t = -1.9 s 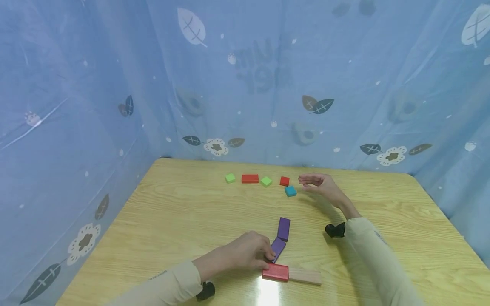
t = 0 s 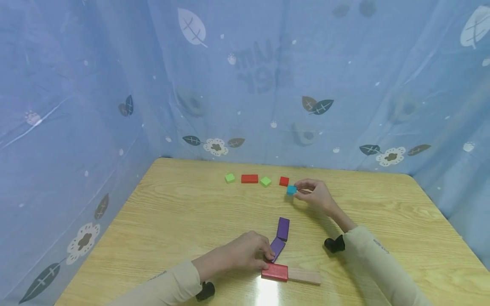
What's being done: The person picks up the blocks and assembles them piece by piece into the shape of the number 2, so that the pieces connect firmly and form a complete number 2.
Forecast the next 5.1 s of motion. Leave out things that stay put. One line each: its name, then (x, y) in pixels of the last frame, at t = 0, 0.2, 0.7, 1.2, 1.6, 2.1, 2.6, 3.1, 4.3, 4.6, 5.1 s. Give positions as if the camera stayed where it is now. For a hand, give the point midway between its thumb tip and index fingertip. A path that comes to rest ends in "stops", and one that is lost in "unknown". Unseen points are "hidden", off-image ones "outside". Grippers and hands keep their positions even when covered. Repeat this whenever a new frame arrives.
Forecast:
blue square block: (292, 190) (289, 194) (282, 204) (282, 205) (283, 207) stops
right hand: (297, 192) (294, 196) (287, 207) (287, 209) (287, 210) (288, 213) (288, 215) (288, 215) (299, 170) (293, 173) (288, 179)

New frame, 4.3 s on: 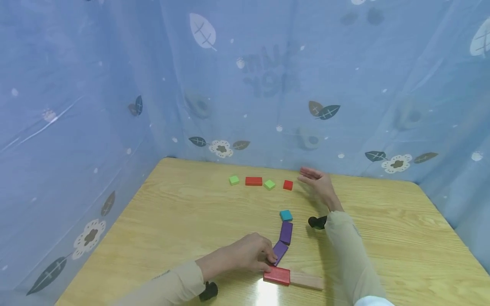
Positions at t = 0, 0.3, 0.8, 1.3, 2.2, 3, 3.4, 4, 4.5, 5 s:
red square block: (288, 184) (288, 184) (288, 183) (289, 180) (292, 180) (282, 197) (283, 197) (281, 202) stops
right hand: (303, 174) (297, 176) (292, 183) (293, 180) (296, 181) (287, 198) (289, 200) (285, 203) stops

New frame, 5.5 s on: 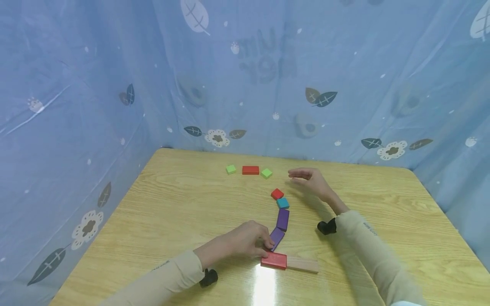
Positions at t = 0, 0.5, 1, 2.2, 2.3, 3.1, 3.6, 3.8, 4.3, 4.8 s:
green square block: (266, 173) (266, 173) (266, 173) (265, 173) (265, 174) (271, 169) (276, 171) (280, 172) (277, 183) (272, 183)
right hand: (292, 177) (293, 166) (280, 168) (270, 174) (269, 175) (273, 170) (277, 172) (281, 174) (279, 187) (275, 184)

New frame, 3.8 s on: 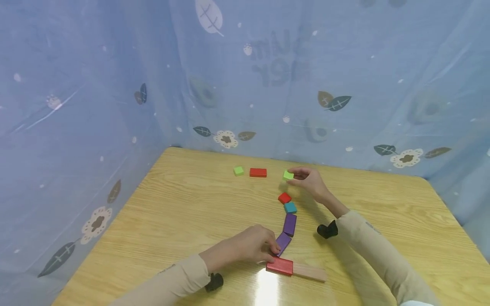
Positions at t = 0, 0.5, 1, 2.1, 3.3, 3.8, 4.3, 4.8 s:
green square block: (289, 176) (285, 187) (280, 187) (275, 189) stops
right hand: (289, 178) (287, 191) (283, 187) (275, 187) (275, 190) (303, 174) (326, 218) (325, 261)

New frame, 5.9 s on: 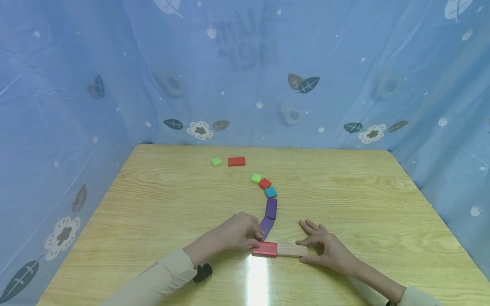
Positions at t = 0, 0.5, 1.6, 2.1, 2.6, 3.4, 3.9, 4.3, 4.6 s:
red rectangular block: (237, 162) (237, 162) (237, 162) (237, 162) (237, 162) (232, 158) (235, 167) (236, 175) (239, 177)
left hand: (263, 243) (268, 228) (233, 153) (235, 162) (236, 162) (231, 160) (234, 170) (237, 177) (239, 180)

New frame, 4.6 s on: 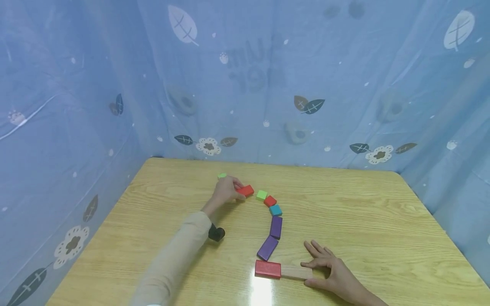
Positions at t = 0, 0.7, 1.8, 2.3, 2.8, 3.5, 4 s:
left hand: (245, 194) (246, 197) (247, 199) (247, 199) (247, 201) (246, 186) (221, 156)

